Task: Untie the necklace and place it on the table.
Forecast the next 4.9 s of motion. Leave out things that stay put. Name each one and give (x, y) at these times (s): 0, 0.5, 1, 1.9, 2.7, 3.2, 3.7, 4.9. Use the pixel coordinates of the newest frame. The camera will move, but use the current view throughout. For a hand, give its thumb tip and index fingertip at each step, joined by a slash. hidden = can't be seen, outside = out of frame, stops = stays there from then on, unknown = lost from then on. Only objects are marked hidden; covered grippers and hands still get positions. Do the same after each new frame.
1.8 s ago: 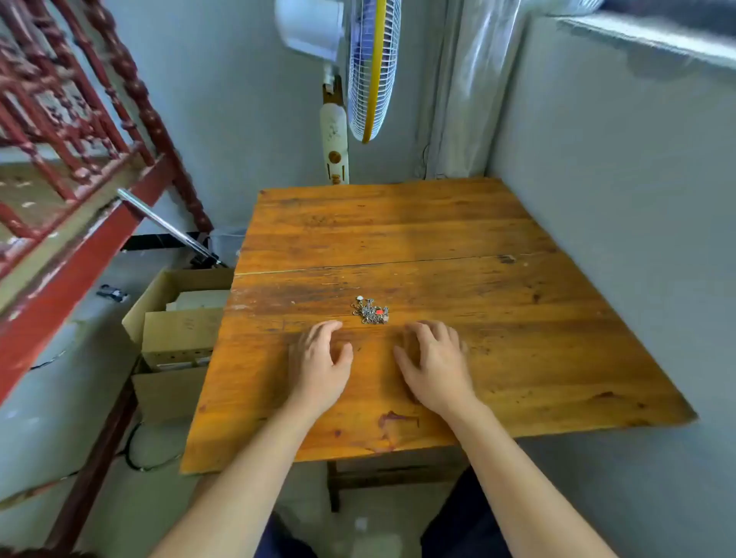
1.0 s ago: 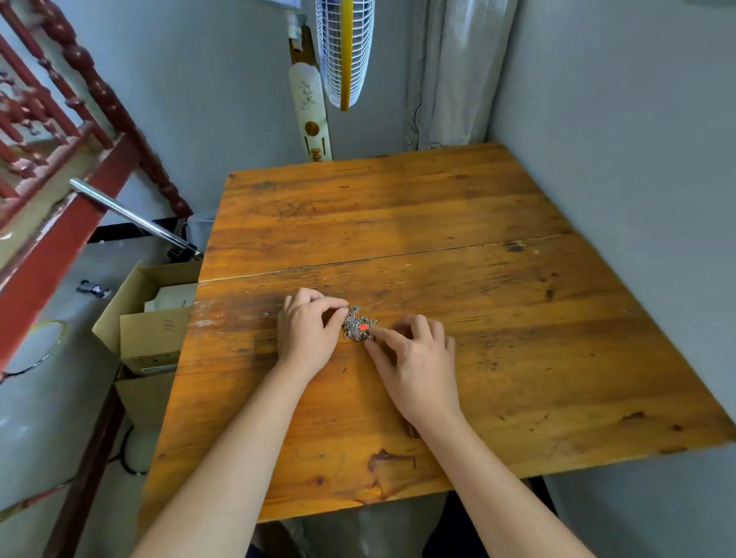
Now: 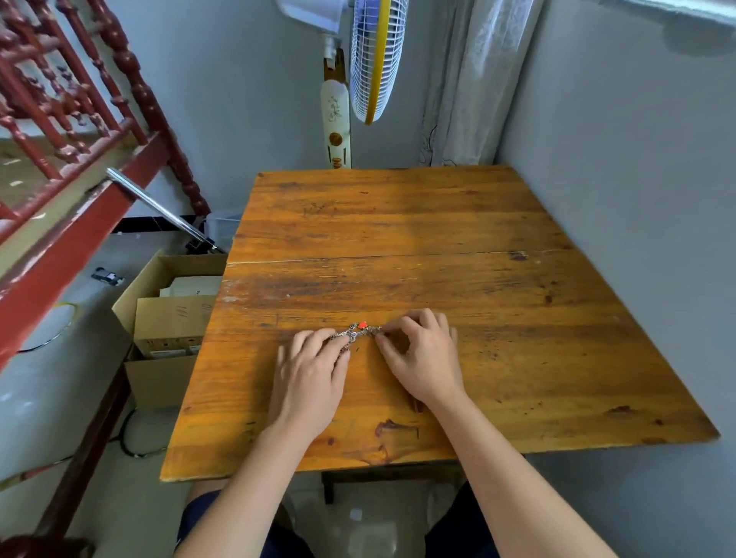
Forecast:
tangled bunch of necklaces: (355, 333) (352, 344) (369, 348) (347, 339) (376, 332) (356, 334) (353, 341) (358, 360)
left hand: (342, 351)/(342, 339) (336, 359)/(333, 362) (368, 326)/(371, 318) (325, 277)/(328, 270) (305, 275)/(302, 263) (344, 301)/(333, 281) (294, 306)/(292, 288) (299, 385)/(305, 368)
right hand: (380, 335)/(387, 329) (425, 309)/(428, 308) (416, 324)/(423, 330) (411, 325)/(409, 317) (437, 319)/(435, 313) (365, 343)/(366, 320) (393, 296)/(383, 299) (381, 366)/(378, 348)

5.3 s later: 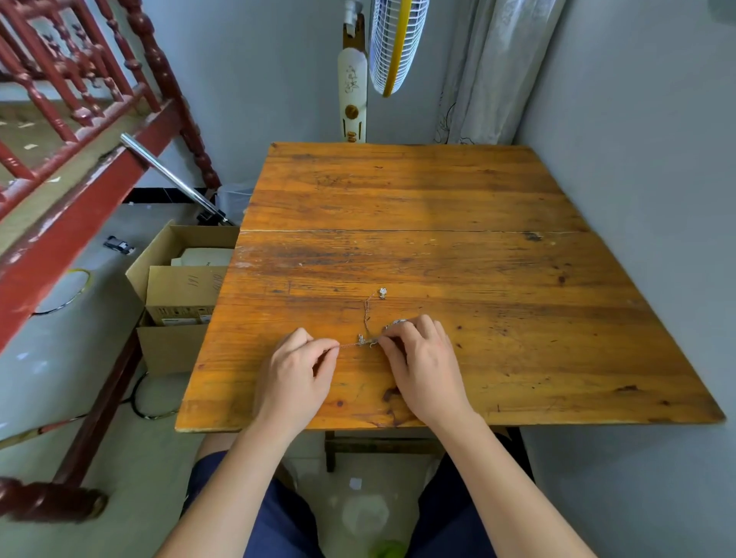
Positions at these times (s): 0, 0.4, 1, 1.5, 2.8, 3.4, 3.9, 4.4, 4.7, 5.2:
tangled bunch of necklaces: (371, 337) (396, 333) (376, 333) (412, 358) (384, 335) (384, 344) (382, 345) (380, 340) (398, 327) (402, 326)
left hand: (334, 353)/(335, 345) (312, 335)/(314, 336) (312, 333)/(317, 333) (312, 324)/(307, 326) (250, 299)/(243, 313) (287, 319)/(275, 327) (398, 314)/(391, 301) (391, 277)/(386, 278) (394, 249)/(390, 250) (389, 244)/(384, 246)
right hand: (386, 339)/(390, 336) (418, 331)/(419, 337) (382, 341)/(385, 337) (421, 313)/(419, 361) (499, 309)/(506, 297) (495, 323)/(488, 311) (440, 341)/(444, 330) (414, 352)/(416, 349) (415, 355)/(417, 354) (419, 373)/(426, 375)

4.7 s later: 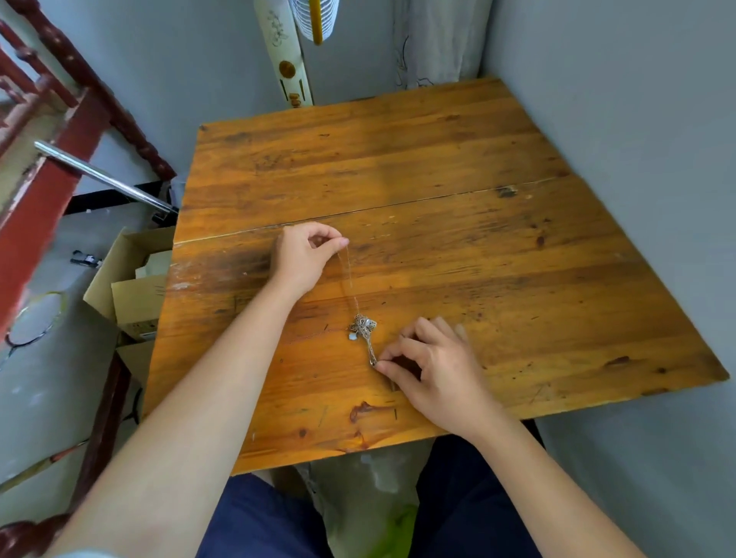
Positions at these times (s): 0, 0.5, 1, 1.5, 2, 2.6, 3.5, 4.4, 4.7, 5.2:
silver necklace with round pale pendant: hidden hidden hidden hidden (358, 306) (353, 272) (309, 241) (310, 285) (305, 270) (308, 254)
left hand: (346, 238)/(342, 240) (340, 232)/(335, 234) (337, 241)/(328, 230) (369, 321)/(365, 309) (358, 287)/(360, 281) (341, 226)/(342, 218) (273, 136)/(279, 129) (283, 223)/(294, 213) (266, 236)/(274, 230) (219, 258)/(219, 253)
right hand: (379, 361)/(384, 358) (386, 382)/(395, 381) (383, 376)/(392, 372) (393, 353)/(392, 344) (373, 328)/(377, 304) (362, 311)/(363, 306) (358, 305)/(360, 275) (310, 277)/(306, 254) (350, 265)/(343, 283) (413, 228)/(398, 241)

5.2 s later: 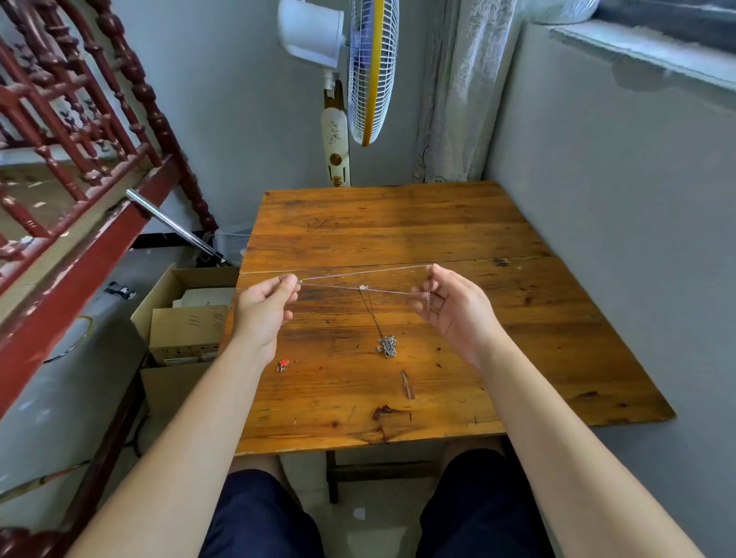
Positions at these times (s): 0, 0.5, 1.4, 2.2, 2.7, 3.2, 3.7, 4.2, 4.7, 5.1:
tangled bunch of necklaces: (386, 345) (386, 345) (386, 345) (370, 363) (366, 366) (363, 367) (380, 355) (380, 383) stops
silver necklace with round pale pendant: (360, 280) (303, 292) (309, 292) stops
left hand: (293, 279)/(294, 275) (263, 306)/(266, 309) (382, 340)/(373, 329) (355, 385)/(354, 384) (340, 387)/(342, 389) (341, 388)/(344, 391) (328, 375)/(330, 373) (340, 380)/(334, 381) (357, 365)/(359, 363) (374, 323)/(371, 308)
right hand: (433, 270)/(423, 277) (355, 249)/(354, 254) (424, 329)/(421, 324) (391, 364)/(390, 354) (399, 343)/(398, 339) (362, 371)/(368, 363) (396, 349)/(393, 355) (388, 398)/(385, 395) (384, 362)/(379, 351) (388, 358)/(389, 355)

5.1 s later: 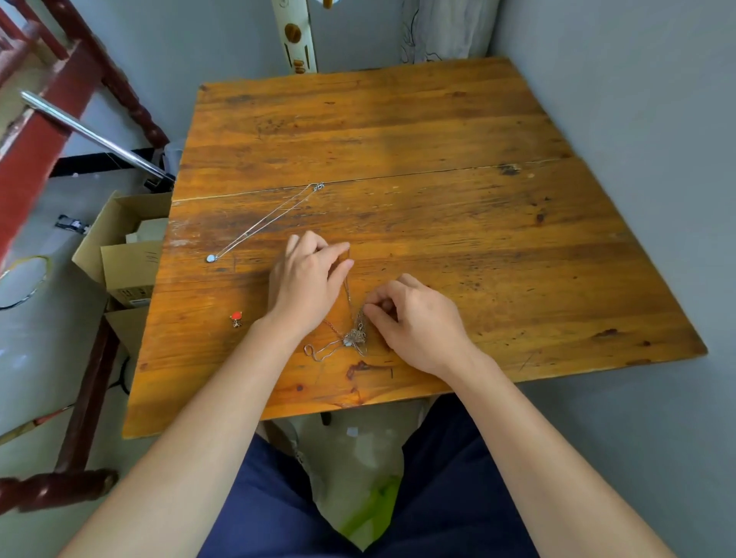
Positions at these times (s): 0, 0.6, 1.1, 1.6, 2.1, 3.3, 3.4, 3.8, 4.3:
tangled bunch of necklaces: (355, 337) (391, 277) (397, 281) (381, 301) (396, 300) (386, 311) (387, 309) (388, 300) (382, 314)
left hand: (349, 259)/(345, 241) (333, 253)/(333, 237) (320, 257)/(316, 241) (314, 259)/(310, 242) (420, 314)/(399, 303) (363, 315)/(371, 322) (351, 313)/(361, 319) (341, 311)/(354, 319) (330, 317)/(345, 324)
right hand: (367, 305)/(368, 301) (479, 262)/(470, 265) (480, 262)/(478, 251) (461, 288)/(456, 274) (460, 279)/(458, 266) (446, 260)/(443, 245) (444, 257)/(440, 244) (454, 260)/(451, 244) (431, 278)/(430, 266)

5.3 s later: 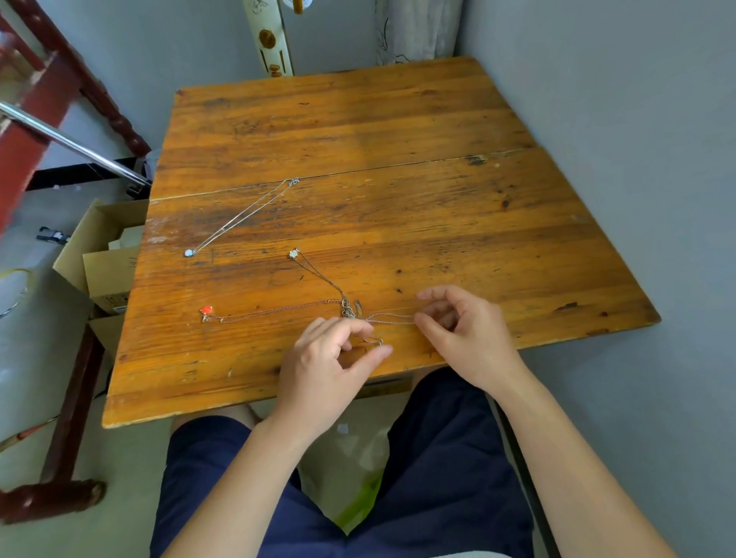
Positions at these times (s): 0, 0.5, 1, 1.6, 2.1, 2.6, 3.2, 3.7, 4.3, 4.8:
tangled bunch of necklaces: (348, 311) (340, 320) (368, 324) (367, 326) (366, 327) (366, 325) (333, 317) (330, 331) (332, 315) (333, 318)
left hand: (383, 348)/(372, 335) (346, 324)/(343, 310) (370, 324)/(369, 317) (381, 338)/(377, 329) (379, 335)/(378, 329) (379, 336)/(384, 319) (285, 310)/(288, 300) (299, 349)/(298, 341) (282, 294)/(287, 285) (279, 303)/(282, 295)
right hand: (416, 315)/(414, 296) (414, 306)/(413, 288) (411, 310)/(412, 293) (401, 337)/(404, 318) (401, 333)/(404, 316) (401, 334)/(404, 317) (410, 304)/(403, 286) (403, 293)/(397, 282) (410, 299)/(403, 282) (285, 254)/(293, 235)

